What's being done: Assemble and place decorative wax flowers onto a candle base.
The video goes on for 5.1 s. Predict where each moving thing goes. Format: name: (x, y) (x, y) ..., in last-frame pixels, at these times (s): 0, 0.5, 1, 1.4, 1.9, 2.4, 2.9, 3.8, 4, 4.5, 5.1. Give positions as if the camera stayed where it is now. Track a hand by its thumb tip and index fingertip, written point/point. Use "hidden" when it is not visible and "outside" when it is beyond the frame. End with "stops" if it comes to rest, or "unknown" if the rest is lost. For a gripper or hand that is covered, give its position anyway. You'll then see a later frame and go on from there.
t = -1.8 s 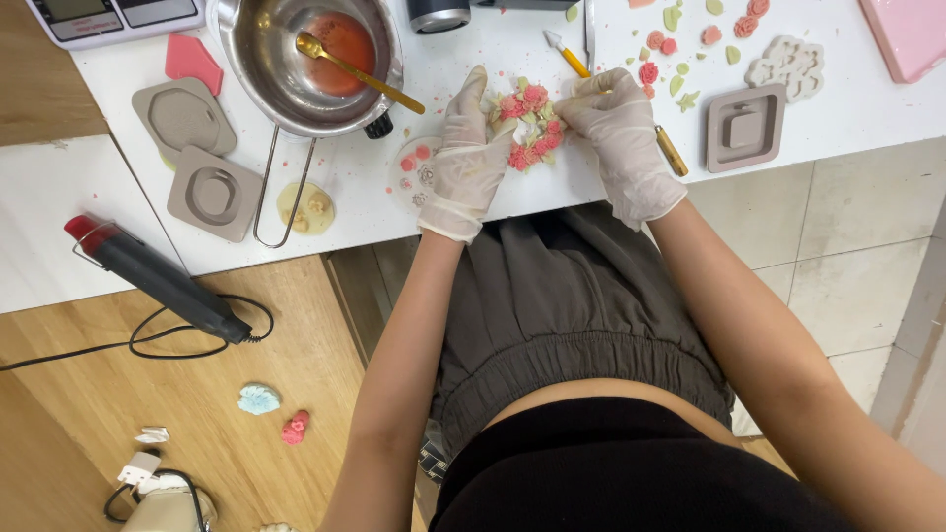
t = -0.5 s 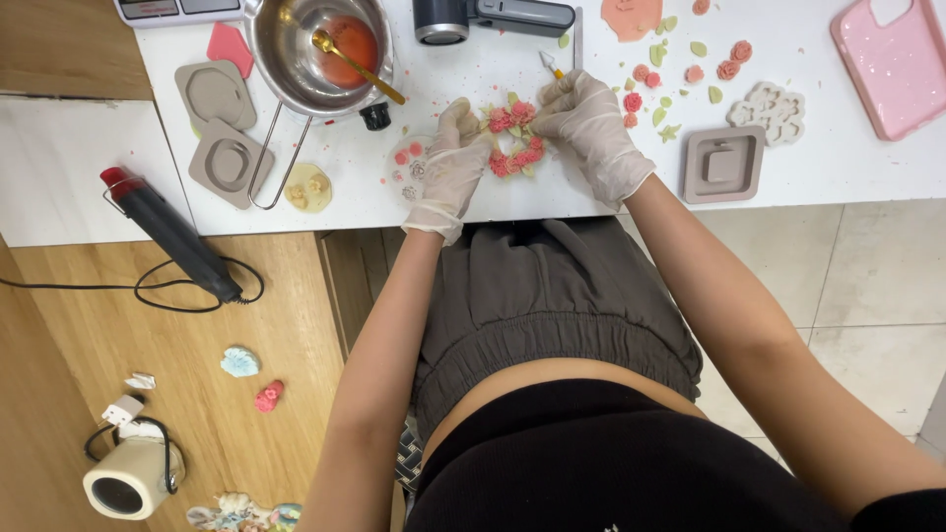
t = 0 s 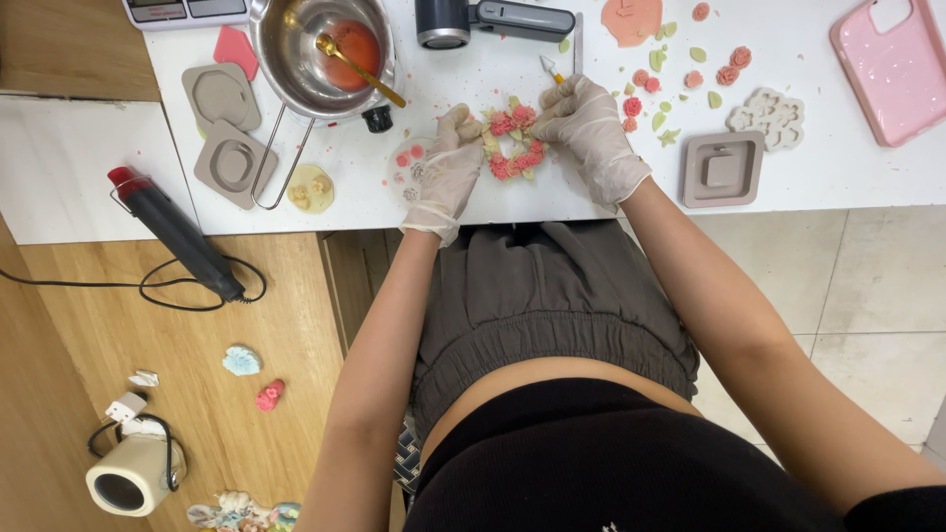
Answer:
small coral wax flower: (640, 77) (640, 77) (640, 77) (640, 77) (640, 77) (640, 77) (631, 79) (600, 148) (612, 163) (596, 158) (535, 199)
left hand: (476, 147)/(462, 107) (508, 178)/(518, 157) (732, 243)/(731, 229) (650, 189)/(613, 196) (510, 129)/(471, 77) (515, 125)/(489, 89) (482, 115)/(439, 77) (604, 153)/(599, 143) (611, 177)/(614, 160) (594, 153)/(594, 154) (522, 205)/(513, 192)
right hand: (537, 132)/(545, 102) (629, 120)/(627, 130) (759, 100)/(705, 59) (708, 94)/(677, 81) (702, 103)/(682, 105) (728, 115)/(708, 117) (632, 94)/(644, 72) (624, 144)/(610, 154) (640, 156)/(626, 167) (663, 145)/(656, 136) (529, 216)/(525, 193)

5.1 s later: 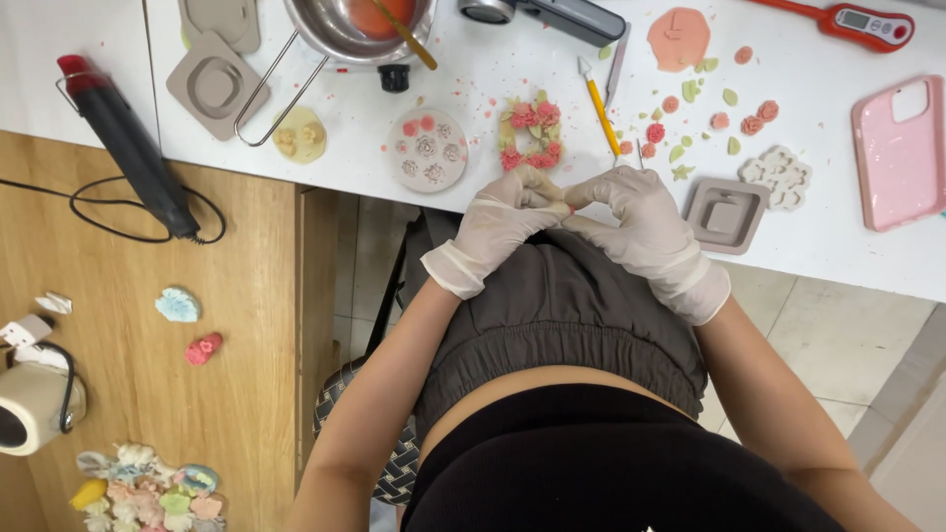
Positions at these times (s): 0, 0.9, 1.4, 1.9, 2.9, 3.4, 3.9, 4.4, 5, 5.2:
round silicone flower mold: (427, 149) (425, 160) (543, 165) (679, 163) (562, 51) outside outside outside outside outside
small pink wax rose: (409, 129) (411, 144) (526, 136) (665, 146) (552, 16) outside outside outside outside outside
left hand: (564, 211)/(554, 196) (430, 161)/(382, 145) (554, 163)/(544, 132) (707, 177)/(695, 133) (576, 34)/outside outside outside outside outside outside
right hand: (570, 225)/(572, 200) (554, 150)/(567, 122) (562, 154)/(577, 117) (716, 171)/(745, 150) (597, 9)/outside outside outside outside outside outside

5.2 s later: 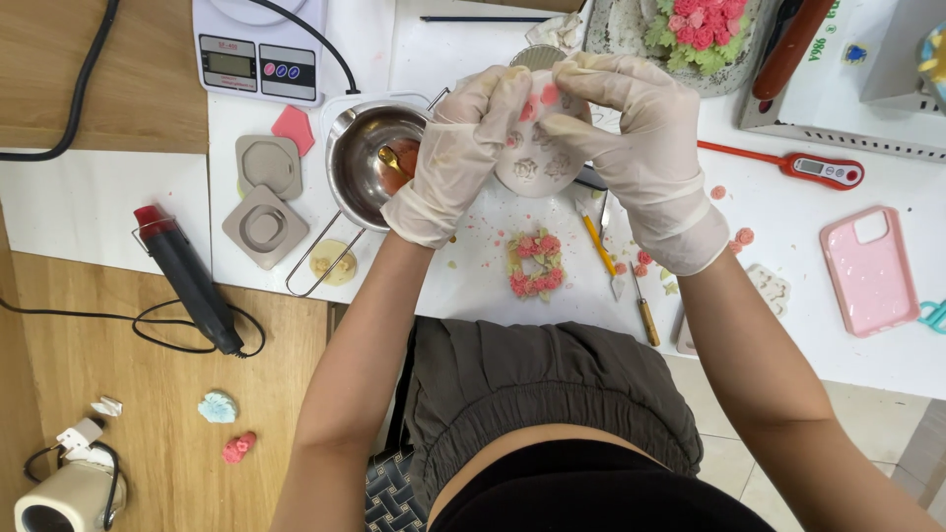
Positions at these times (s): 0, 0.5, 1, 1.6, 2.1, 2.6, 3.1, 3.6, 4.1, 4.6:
round silicone flower mold: (540, 134) (558, 138) (572, 146) (586, 127) (626, 117) (618, 83) (588, 90) (586, 92) (585, 85) (587, 96)
small pink wax rose: (526, 109) (539, 117) (560, 124) (550, 117) (598, 128) (591, 130) hidden hidden hidden (584, 130)
left hand: (523, 80)/(533, 94) (534, 85)/(544, 98) (560, 89)/(558, 101) (538, 83)/(549, 90) (578, 100)/(583, 99) (575, 108)/(576, 95) (571, 112)/(569, 100) (569, 110)/(566, 85) (574, 112)/(568, 98) (553, 126)/(550, 106)
right hand: (546, 124)/(558, 80) (556, 122)/(571, 81) (579, 115)/(587, 91) (571, 113)/(579, 60) (623, 98)/(594, 70) (596, 112)/(616, 72) (590, 124)/(608, 96) (585, 124)/(611, 98) (587, 127)/(606, 89) (569, 146)/(584, 52)

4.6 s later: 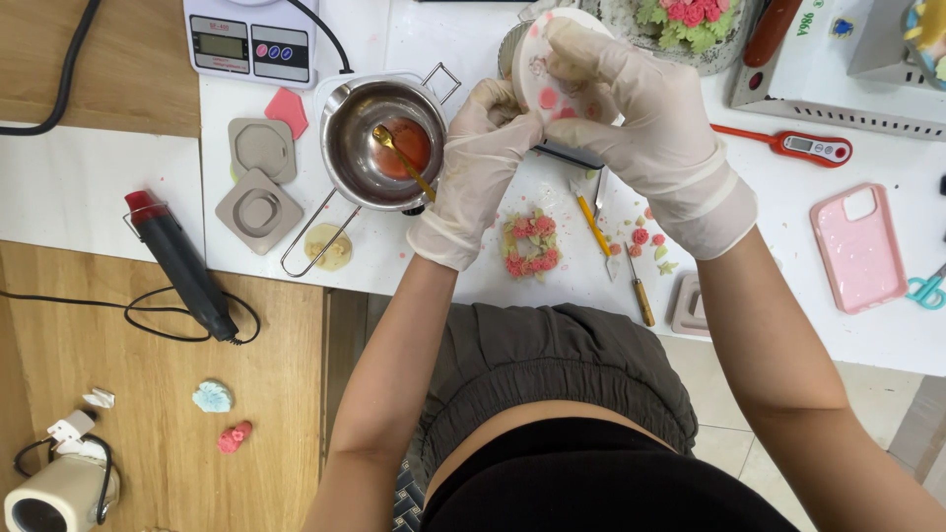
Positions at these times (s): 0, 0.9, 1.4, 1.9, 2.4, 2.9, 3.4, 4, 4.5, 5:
round silicone flower mold: (565, 71) (575, 61) (588, 94) (448, 284) (444, 238) stops
small pink wax rose: (566, 114) (581, 97) (607, 96) (671, 165) (624, 187) (537, 154) (538, 44) (527, 2) outside outside
left hand: (536, 112)/(533, 93) (559, 93)/(551, 94) (555, 105)/(558, 124) (422, 299)/(433, 295) (422, 251)/(409, 259) (538, 167)/(535, 129) (537, 56)/(542, 27) (524, 13)/outside (530, 6)/outside (536, 4)/outside
right hand: (552, 129)/(563, 36) (573, 112)/(594, 70) (615, 104)/(623, 51) (694, 162)/(677, 137) (645, 187)/(623, 170) (555, 166)/(557, 137) (561, 32)/(549, 22) outside outside outside

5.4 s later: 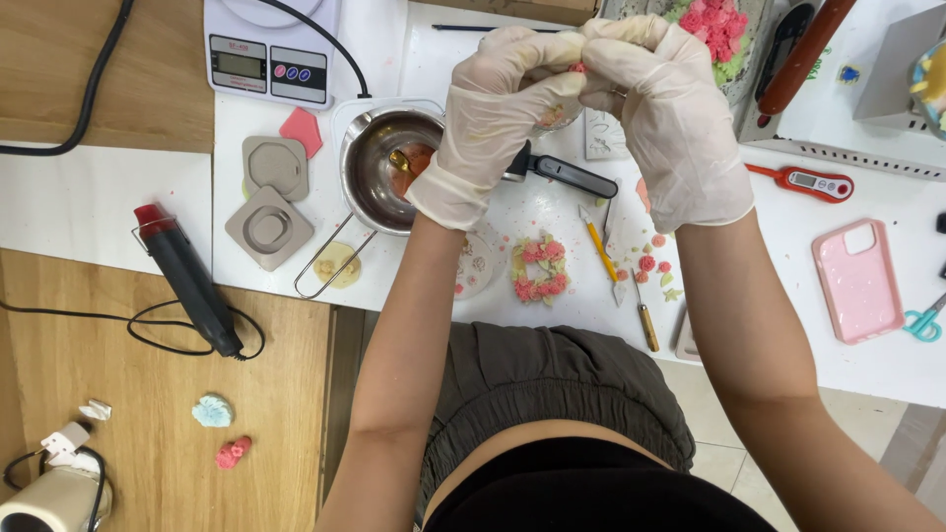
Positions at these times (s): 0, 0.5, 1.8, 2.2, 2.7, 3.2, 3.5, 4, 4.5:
small pink wax rose: (576, 68) hidden (567, 254) (564, 252) (562, 249) stops
left hand: (580, 80)/(580, 48) (589, 145)/(588, 147) (500, 327)/(503, 332) (503, 317)/(505, 322) stops
right hand: (608, 38)/(601, 28) (615, 138)/(613, 125) (559, 256)/(573, 247) (567, 255)/(571, 240) (561, 259)/(571, 249) (560, 255)/(565, 246) (572, 256)/(580, 245) (551, 253)/(567, 246) (549, 253)/(568, 249)

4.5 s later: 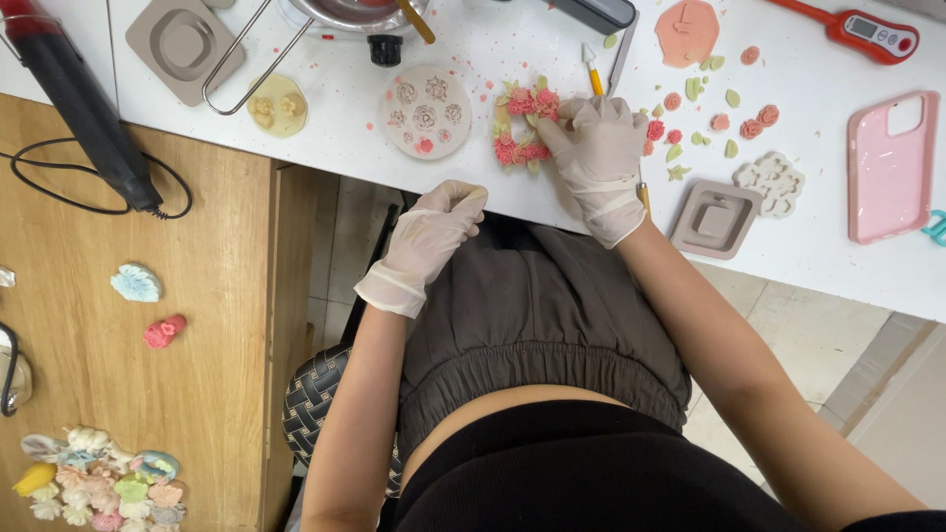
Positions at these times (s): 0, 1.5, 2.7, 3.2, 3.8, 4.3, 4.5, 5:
gold spoon: (415, 19) outside outside stops
left hand: (484, 194)/(482, 201) (271, 82)/(292, 79) (474, 128)/(473, 120) (643, 72)/(644, 64) (614, 130)/(620, 122) (686, 128)/(678, 112) (717, 111)/(703, 99) (716, 82)/(722, 75)
right hand: (539, 123)/(562, 121) outside (554, 130)/(563, 99) (742, 158)/(747, 149) (704, 157)/(717, 152) (721, 156)/(729, 162) (747, 158)/(751, 154) (784, 172)/(789, 166)

